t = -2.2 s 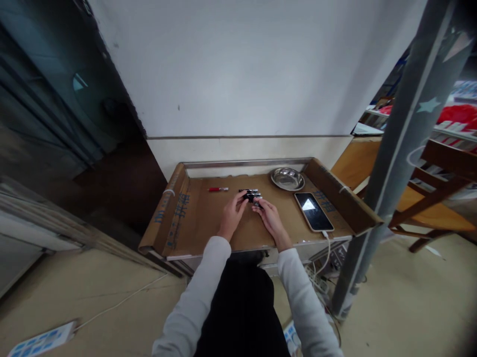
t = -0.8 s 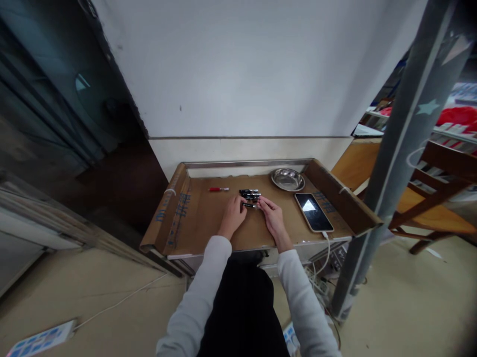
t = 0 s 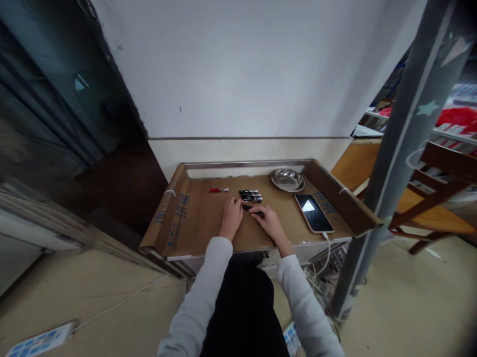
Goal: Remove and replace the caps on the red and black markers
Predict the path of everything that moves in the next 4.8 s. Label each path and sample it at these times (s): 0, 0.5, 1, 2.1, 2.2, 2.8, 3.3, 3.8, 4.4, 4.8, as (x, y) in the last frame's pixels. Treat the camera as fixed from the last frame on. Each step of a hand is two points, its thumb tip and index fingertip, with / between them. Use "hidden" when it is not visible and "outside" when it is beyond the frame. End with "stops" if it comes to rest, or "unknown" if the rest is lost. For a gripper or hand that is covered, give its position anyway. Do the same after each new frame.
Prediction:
red marker: (219, 190) (219, 190) (219, 190) (255, 202) (254, 202) (241, 199) (255, 209) (255, 211) (254, 206) (254, 206)
left hand: (241, 206)/(245, 205) (250, 210)/(252, 209) (249, 204)/(250, 203) (254, 205)/(251, 196) (254, 206)/(254, 198) (240, 199)/(237, 195) (247, 211)/(251, 209) (250, 213)/(254, 212) (249, 210)/(250, 208) (238, 204)/(240, 201)
right hand: (253, 214)/(249, 211) (259, 209)/(256, 207) (259, 204)/(255, 201) (263, 204)/(260, 199) (262, 204)/(259, 200) (261, 205)/(259, 201) (254, 209)/(252, 206) (260, 214)/(255, 212) (262, 208)/(262, 202) (271, 206)/(272, 201)

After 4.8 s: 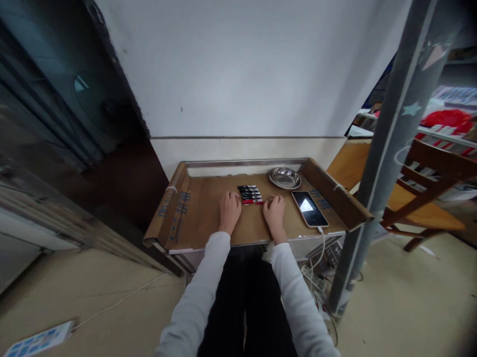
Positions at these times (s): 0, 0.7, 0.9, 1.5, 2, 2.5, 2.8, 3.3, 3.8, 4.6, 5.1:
left hand: (236, 201)/(238, 198) (232, 201)/(229, 193) (232, 201)/(229, 193) (232, 201)/(227, 194) (232, 201)/(231, 196) (246, 207)/(250, 206) (246, 206)/(247, 205) (248, 206)/(247, 205) (247, 194)/(249, 191) (249, 196)/(251, 193) (250, 197)/(252, 193)
right hand: (269, 202)/(269, 198) (268, 205)/(267, 201) (268, 205)/(267, 201) (268, 205)/(268, 202) (268, 205)/(268, 202) (263, 204)/(260, 203) (262, 205)/(260, 204) (265, 201)/(266, 201) (262, 194)/(262, 194) (260, 196)/(257, 194) (254, 199)/(251, 196)

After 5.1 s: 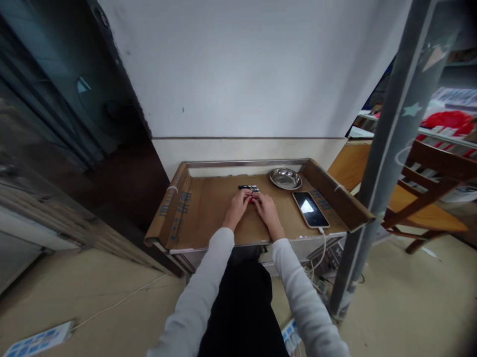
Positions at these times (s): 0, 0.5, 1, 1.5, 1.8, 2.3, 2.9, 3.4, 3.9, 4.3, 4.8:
red marker: (252, 200) (255, 202) (253, 196) (231, 189) (225, 193) (220, 191) stops
left hand: (251, 197)/(252, 193) (256, 207)/(257, 201) (252, 199)/(252, 196) (238, 192)/(239, 189) (226, 195)/(230, 192) (245, 200)/(249, 200) (249, 201)/(249, 200) (250, 201)/(250, 199) (248, 198)/(250, 197) (251, 199)/(253, 195) (254, 204)/(254, 199)
right hand: (255, 200)/(252, 197) (267, 195)/(265, 194) (266, 197)/(263, 196) (260, 200)/(256, 189) (263, 200)/(259, 198) (262, 200)/(258, 198) (262, 200)/(259, 199) (256, 201)/(256, 199) (257, 199)/(255, 197) (254, 200)/(251, 199) (266, 197)/(266, 196)

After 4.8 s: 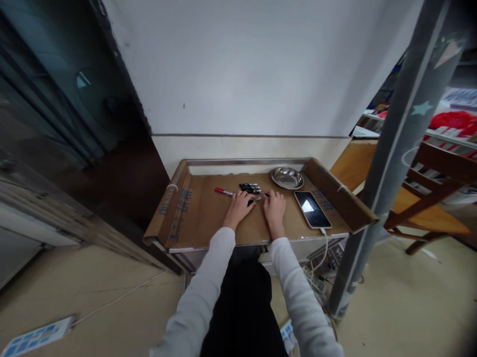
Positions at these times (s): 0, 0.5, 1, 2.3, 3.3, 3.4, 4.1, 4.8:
black marker: (254, 200) (254, 195) (251, 193) (216, 193) stops
left hand: (255, 203)/(255, 198) (251, 198)/(253, 194) (251, 196)/(252, 193) (229, 194)/(231, 187) (246, 197)/(247, 194) (246, 197)/(247, 194) (246, 197)/(247, 195) (249, 196)/(251, 196)
right hand: (267, 196)/(267, 196) (266, 197)/(264, 195) (258, 198)/(256, 190) (262, 199)/(259, 194) (261, 199)/(258, 194) stops

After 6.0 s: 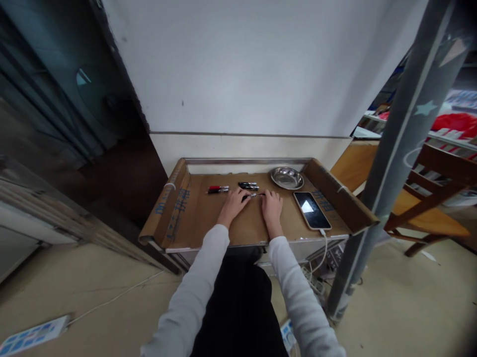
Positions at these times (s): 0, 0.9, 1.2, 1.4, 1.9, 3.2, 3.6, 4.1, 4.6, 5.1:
black marker: (250, 195) (219, 195) stops
black marker: (249, 187) (249, 187) (249, 187) (249, 187) (249, 187) (249, 187) (249, 187) (249, 187) (250, 188) (251, 199)
left hand: (250, 198)/(251, 196) (223, 196)/(226, 193) (228, 197)/(231, 191) (241, 198)/(245, 194) (246, 197)/(247, 196) (247, 197)/(252, 196) (246, 196)/(251, 194) (248, 198)/(253, 195) (246, 200)/(251, 187) (253, 200)/(250, 198)
right hand: (264, 196)/(263, 195) (260, 199)/(259, 187) (260, 200)/(259, 192) (260, 199)/(259, 193) (255, 197)/(257, 196) (255, 197)/(254, 197) (257, 196)/(257, 197) (254, 198)/(253, 197) (258, 196)/(257, 195) (265, 197)/(264, 196)

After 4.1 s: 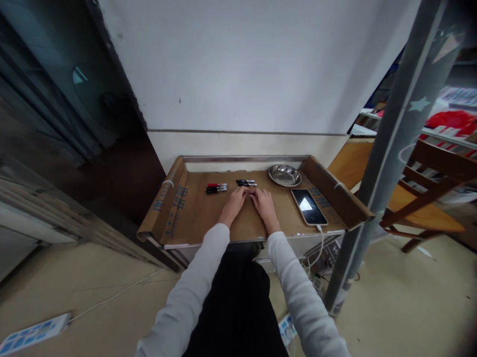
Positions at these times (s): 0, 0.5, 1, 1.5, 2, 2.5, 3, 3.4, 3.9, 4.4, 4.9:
black marker: (247, 184) (248, 185) (249, 197) (247, 191) (216, 193) stops
left hand: (246, 195)/(251, 192) (244, 197)/(249, 184) (250, 197)/(248, 195) (247, 194)/(248, 191) (222, 196)/(223, 192) (236, 194)/(239, 189) (244, 188)/(245, 184) (245, 189)/(246, 189) (246, 188)/(249, 186) stops
right hand: (251, 195)/(251, 194) (256, 193)/(255, 192) (263, 194)/(262, 193) (254, 197)/(250, 186) (259, 194)/(255, 187) (256, 192)/(252, 184) (255, 192)/(253, 187) (255, 191)/(255, 190) stops

